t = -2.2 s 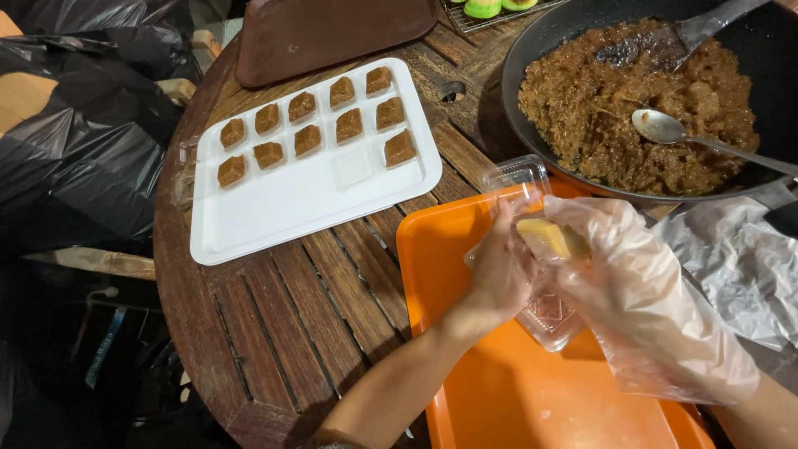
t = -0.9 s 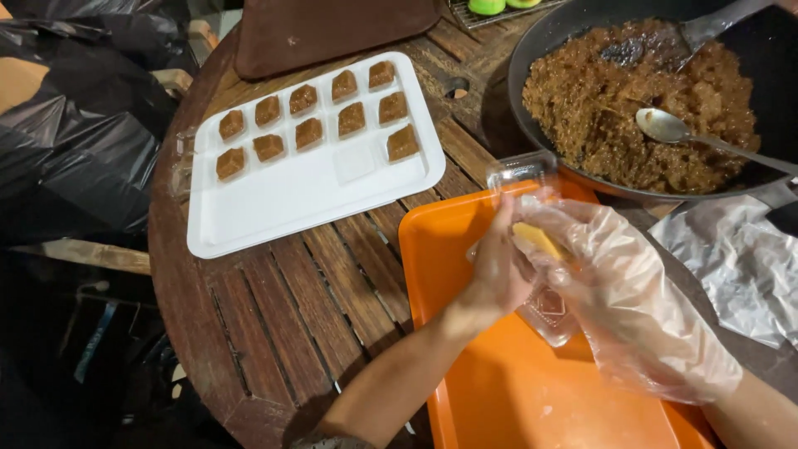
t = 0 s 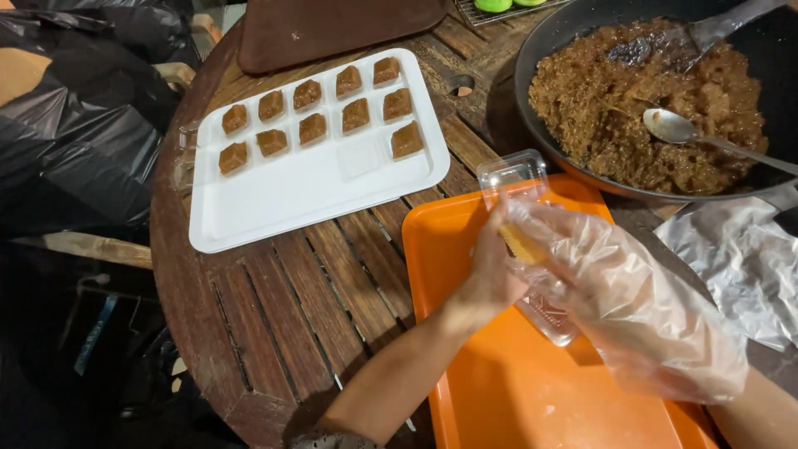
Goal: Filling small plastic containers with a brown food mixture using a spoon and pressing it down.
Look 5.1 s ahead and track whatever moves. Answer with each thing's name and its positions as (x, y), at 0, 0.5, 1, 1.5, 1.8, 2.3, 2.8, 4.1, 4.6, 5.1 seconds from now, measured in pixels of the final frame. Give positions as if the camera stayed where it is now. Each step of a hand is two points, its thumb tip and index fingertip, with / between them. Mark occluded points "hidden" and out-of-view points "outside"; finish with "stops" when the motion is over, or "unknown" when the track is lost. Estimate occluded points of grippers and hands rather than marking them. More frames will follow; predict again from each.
small yellow mold: (524, 244) (541, 248) (620, 209) hidden hidden hidden hidden (590, 268) stops
clear plastic clamshell container: (519, 202) (526, 206) (527, 209) (515, 195) (523, 194) (531, 190) (534, 193) (343, 159) stops
molded brown sticky rice piece: hidden (518, 251) (533, 244) (524, 230) (529, 236) (536, 246) (539, 243) (354, 155) stops
left hand: (501, 190)/(554, 208) (577, 267)/(547, 197) (504, 179)/(563, 197) (489, 163)/(535, 176) (503, 165)/(553, 204) (508, 167)/(549, 180) (501, 172)/(557, 185) (325, 158)/(319, 159) (328, 172)/(306, 171) (336, 172)/(284, 160)
right hand: (540, 272)/(531, 214) (569, 267)/(560, 238) (650, 206)/(601, 192) (603, 233)/(582, 206) (550, 265)/(535, 211) (544, 263)/(534, 221) (535, 258)/(513, 216) unknown

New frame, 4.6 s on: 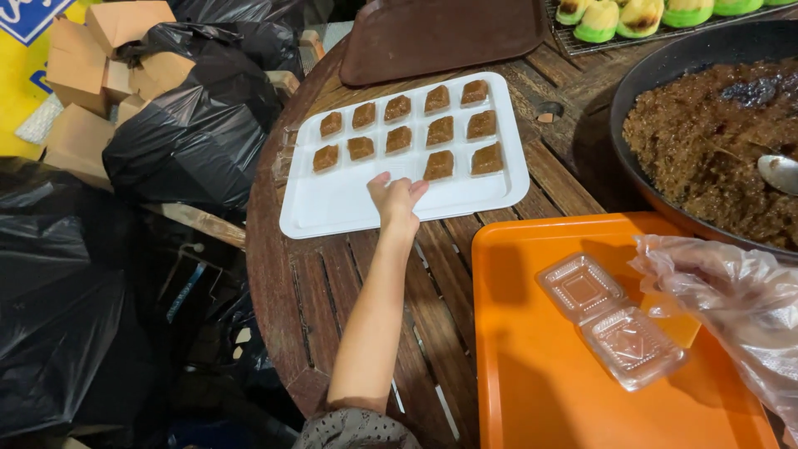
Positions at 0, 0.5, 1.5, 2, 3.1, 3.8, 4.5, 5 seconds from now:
small yellow mold: (671, 321) (671, 321) (684, 330) (641, 257) (645, 248) (646, 250) (637, 246) (637, 244)
left hand: (405, 182)/(384, 178) (416, 184)/(373, 167) (696, 361)/(695, 316) (669, 276)/(649, 232) (673, 271)/(641, 213) (671, 263)/(640, 215) (665, 257)/(644, 213) (663, 256)/(643, 213)

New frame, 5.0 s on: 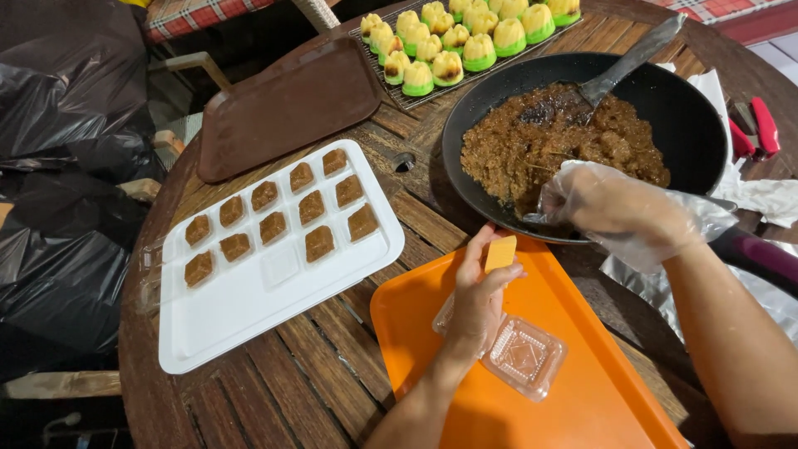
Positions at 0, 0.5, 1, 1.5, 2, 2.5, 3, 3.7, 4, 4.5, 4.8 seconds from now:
small yellow mold: (501, 253) (500, 251) (498, 250) (496, 249) (493, 249) (490, 246) (490, 247) (488, 251) (489, 251) (489, 253) (478, 250)
left hand: (514, 263)/(494, 226) (513, 261)/(494, 225) (511, 261)/(494, 226) (511, 259)/(493, 224) (506, 256)/(492, 226) (503, 258)/(493, 229) (502, 256)/(491, 227) (500, 263)/(489, 226) (499, 262)/(489, 227) (494, 257)/(486, 227) (473, 251)/(474, 220)
right hand: (572, 212)/(554, 225) (568, 210)/(560, 226) (564, 196)/(567, 207) (565, 172)/(571, 183) (612, 128)/(621, 144) (669, 68)/(668, 78) outside/(707, 117) (534, 183)/(550, 203) (550, 225)/(556, 234) (560, 229)/(534, 222) (550, 158)/(529, 150)

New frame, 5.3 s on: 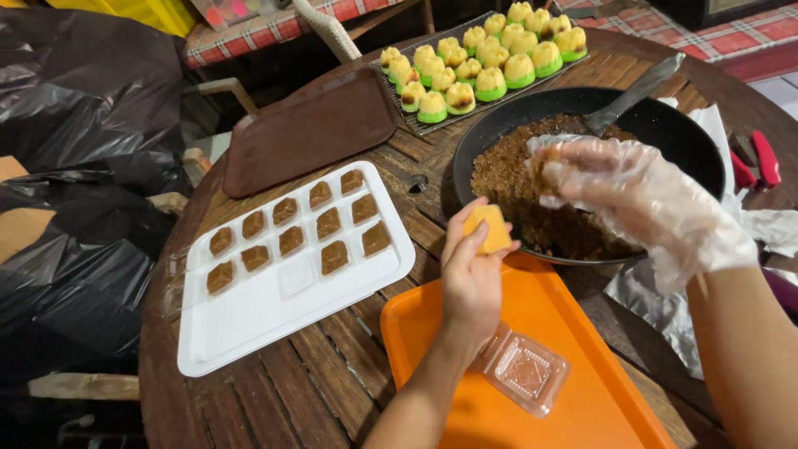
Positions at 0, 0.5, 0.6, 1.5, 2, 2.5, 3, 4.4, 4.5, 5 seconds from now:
small yellow mold: (487, 228) (508, 214) (508, 215) (487, 204) (487, 204) (490, 211) (492, 212) (498, 216) stops
lump of brown sticky rice: (545, 168) (509, 217) (507, 219) (493, 202) (493, 198) (490, 212) (492, 214) stops
left hand: (480, 229)/(486, 202) (481, 208)/(509, 196) (481, 209)/(510, 195) (455, 209)/(480, 180) (459, 211)/(485, 181) (451, 208)/(488, 186) (458, 210)/(491, 187) (477, 209)/(494, 200) stops
right hand: (554, 187)/(536, 158) (529, 203)/(524, 179) (525, 218)/(529, 200) (492, 238)/(503, 231) (511, 208)/(508, 214) (592, 261)/(591, 261) (580, 232)/(576, 251) (501, 212)/(496, 211) (491, 211)/(489, 222) (499, 216)/(480, 198)

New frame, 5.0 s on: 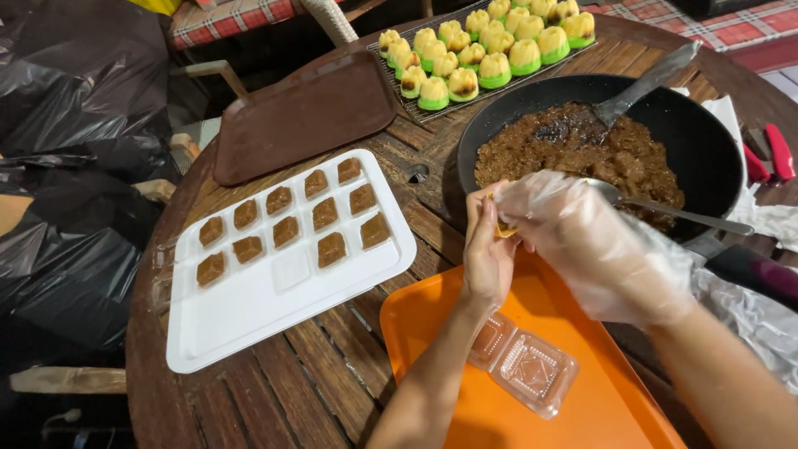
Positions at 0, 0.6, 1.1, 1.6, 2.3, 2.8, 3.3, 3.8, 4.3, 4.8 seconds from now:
small yellow mold: (504, 215) (503, 210) (500, 219) (500, 208) (497, 211) (500, 210) (511, 222) stops
lump of brown sticky rice: (504, 215) (503, 215) (500, 219) (500, 208) (496, 213) (499, 212) (510, 226) (509, 235) (506, 233) (508, 224)
left hand: (489, 205)/(505, 192) (480, 201)/(499, 191) (479, 202)/(496, 200) (477, 204)/(498, 195) (476, 206)/(498, 197) (473, 203)/(497, 193) (494, 201)/(517, 205) stops
right hand: (512, 212)/(492, 193) (520, 209)/(500, 200) (507, 199)/(495, 189) (547, 179)/(525, 173) (569, 235)/(556, 246) (534, 208)/(556, 204) (497, 228)/(490, 162) (492, 220)/(484, 167) (484, 229)/(476, 175) (498, 239)/(478, 185)

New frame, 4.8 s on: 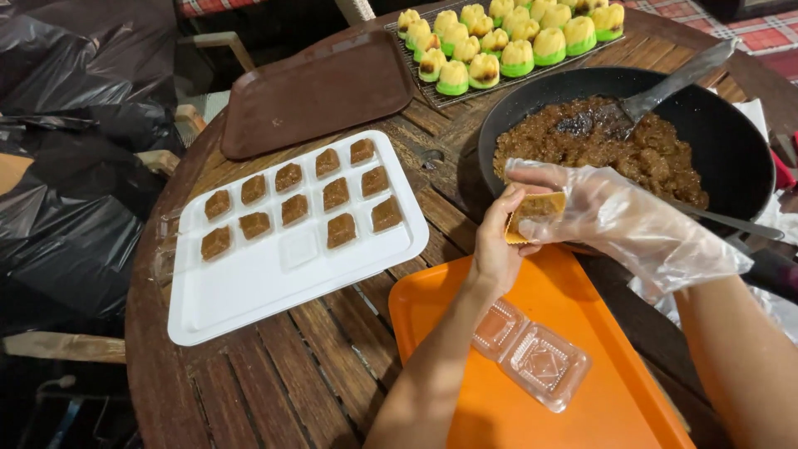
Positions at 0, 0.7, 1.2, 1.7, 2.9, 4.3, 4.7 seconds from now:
small yellow mold: (534, 217) (534, 221) (533, 217) (536, 200) (537, 206) (527, 197) (532, 207)
left hand: (518, 194)/(543, 196) (524, 197)/(547, 201) (516, 194)/(542, 198) (514, 197)/(535, 166) (516, 190)/(542, 170) (515, 188)/(534, 177) (513, 191)/(531, 165)
right hand: (528, 229)/(507, 172) (520, 217)/(502, 171) (524, 233)/(506, 169) (570, 158)/(562, 157) (542, 241)/(517, 184) (530, 257)/(508, 198) (531, 248)/(516, 188)

